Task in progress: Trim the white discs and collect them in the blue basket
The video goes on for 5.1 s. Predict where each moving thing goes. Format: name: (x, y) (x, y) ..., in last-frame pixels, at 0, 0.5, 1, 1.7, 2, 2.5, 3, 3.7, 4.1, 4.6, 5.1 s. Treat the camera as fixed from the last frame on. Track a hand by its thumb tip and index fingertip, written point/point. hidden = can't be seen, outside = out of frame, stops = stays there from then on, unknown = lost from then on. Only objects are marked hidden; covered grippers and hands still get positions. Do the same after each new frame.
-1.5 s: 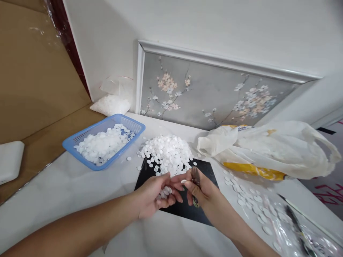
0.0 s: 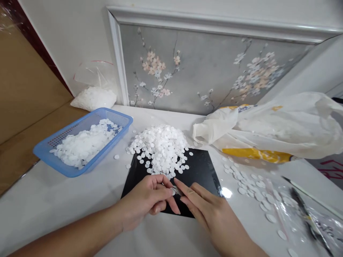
small metal thread snips: (179, 191) (179, 193) (180, 193) (180, 191) (178, 194) (179, 197) (218, 188) (189, 186) (177, 186) (185, 189) (190, 193)
white disc: hidden hidden hidden hidden hidden hidden hidden hidden hidden (164, 183) (170, 188)
left hand: (176, 190)/(171, 190) (175, 192)/(173, 192) (176, 192)/(173, 192) (174, 192)/(171, 193) (173, 194)/(171, 194) (171, 197)/(172, 196) (176, 196)/(175, 199) (98, 124)/(98, 129) (127, 148)/(129, 151) (160, 180)/(158, 189) (176, 179)/(170, 186)
right hand: (186, 198)/(174, 181) (185, 200)/(172, 183) (185, 200)/(173, 183) (187, 200)/(175, 181) (185, 202)/(174, 185) (184, 203)/(173, 186) (215, 175)/(204, 162) (206, 174)/(193, 172) (186, 184)/(167, 172) (185, 186)/(171, 183) (176, 189)/(173, 191)

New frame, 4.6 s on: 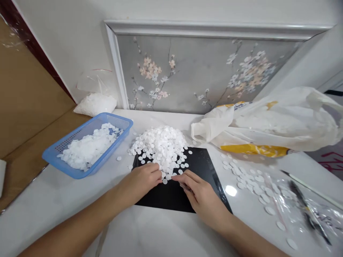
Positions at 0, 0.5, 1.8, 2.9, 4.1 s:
small metal thread snips: (184, 186) (189, 189) (175, 184) (176, 182) (199, 236)
white disc: hidden hidden (168, 190) (167, 192) (168, 181)
left hand: (161, 179)/(159, 188) (175, 176)/(170, 184) (174, 185)/(171, 186) (175, 184)/(173, 187) (163, 166)/(168, 177)
right hand: (185, 183)/(171, 181) (176, 186)/(173, 188) (181, 189)/(170, 174) (182, 187)/(172, 175) (194, 228)/(187, 248)

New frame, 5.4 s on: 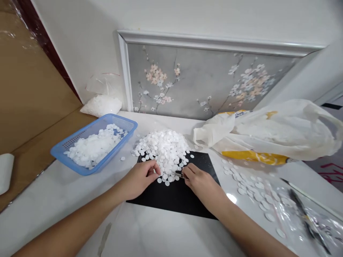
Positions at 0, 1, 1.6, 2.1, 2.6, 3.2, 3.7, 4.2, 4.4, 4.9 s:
small metal thread snips: (181, 175) (197, 173) (203, 171) (193, 178) (190, 183) (177, 181) (177, 181) (177, 182) (178, 181) (199, 176)
white disc: hidden (190, 179) (187, 183) (187, 185) (177, 185) (172, 180) (172, 181) (173, 182) (173, 182) (154, 184)
left hand: (158, 174)/(159, 176) (162, 174)/(163, 181) (163, 174)/(164, 181) (166, 180)/(168, 183) (179, 183)/(175, 190) (175, 177)/(173, 182) (176, 179)/(176, 183) (177, 180)/(175, 185) (176, 179)/(175, 184) (164, 178)/(166, 183)
right hand: (186, 175)/(185, 182) (193, 175)/(194, 179) (197, 172)/(193, 176) (189, 183)/(190, 186) (180, 184)/(183, 195) (182, 187)/(172, 174) (183, 187)/(173, 175) (185, 187)/(174, 177) (186, 183)/(175, 174) (196, 174)/(194, 179)

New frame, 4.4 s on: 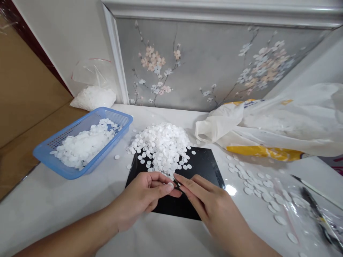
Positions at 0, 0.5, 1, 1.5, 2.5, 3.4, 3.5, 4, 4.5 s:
small metal thread snips: (177, 184) (201, 175) (188, 188) (187, 185) (174, 185) (199, 159) (201, 165) (185, 180) (193, 176)
white disc: (171, 186) (150, 188) hidden hidden hidden hidden hidden hidden hidden
white disc: (181, 183) (181, 183) (177, 191) (172, 187) (170, 186) (164, 176) hidden hidden hidden
left hand: (174, 183)/(173, 187) (161, 181)/(163, 187) (177, 191)/(179, 188) (176, 185)/(171, 188) (175, 184)/(174, 188) (163, 170)/(166, 176) (155, 160)/(156, 173) (164, 188)/(161, 187) (163, 187)/(162, 190)
right hand: (186, 187)/(174, 175) (198, 174)/(195, 178) (177, 192)/(182, 197) (180, 186)/(176, 184) (183, 190)/(171, 177) (197, 165)/(193, 158) (195, 163)/(198, 167) (180, 178)/(179, 181) (185, 176)/(186, 183)

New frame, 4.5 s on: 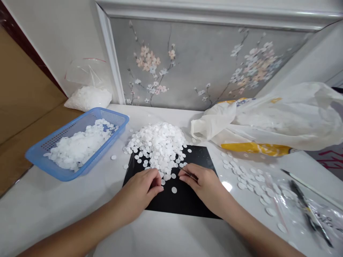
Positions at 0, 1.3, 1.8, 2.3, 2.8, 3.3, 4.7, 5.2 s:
small metal thread snips: (189, 174) (188, 180) (184, 187) (185, 183) (185, 176) (172, 183) (169, 188) (176, 182)
white disc: (174, 190) (174, 190) (169, 195) (167, 186) (167, 185) (165, 184) (166, 189) (165, 188)
left hand: (160, 186)/(159, 189) (166, 182)/(162, 185) (169, 180)/(162, 185) (171, 186)/(165, 188) (170, 185)/(165, 184) (170, 185)/(171, 186) (171, 189)/(174, 192) (170, 185)/(170, 192)
right hand: (181, 174)/(182, 181) (181, 185)/(182, 188) (172, 194)/(174, 197) (170, 185)/(174, 192) (173, 176)/(174, 186) (178, 186)/(167, 173) (177, 191)/(166, 181) (181, 181)/(171, 174)

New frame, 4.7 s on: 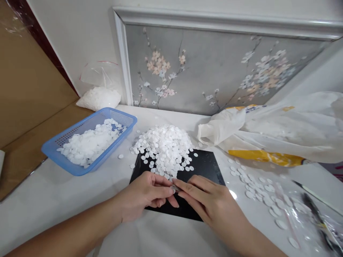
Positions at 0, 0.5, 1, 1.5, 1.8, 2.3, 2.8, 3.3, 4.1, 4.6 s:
small metal thread snips: (176, 188) (183, 184) (182, 185) (192, 184) (196, 177) (188, 191) (200, 175) (193, 178) (193, 179) (188, 181)
left hand: (178, 189)/(181, 194) (177, 186)/(177, 193) (164, 166)/(163, 177) (167, 183)/(167, 191) (167, 181)/(168, 188) (166, 175)/(169, 179) (172, 180)/(175, 183) (169, 176)/(166, 184) (161, 180)/(163, 181) (166, 181)/(166, 187)
right hand: (184, 192)/(173, 181) (188, 183)/(178, 175) (180, 180)/(171, 181) (186, 184)/(189, 194) (191, 177)/(193, 185) (185, 190)/(181, 193) (193, 178)/(196, 184) (188, 183)/(191, 185) (189, 184)/(192, 185) (184, 183)/(183, 187)

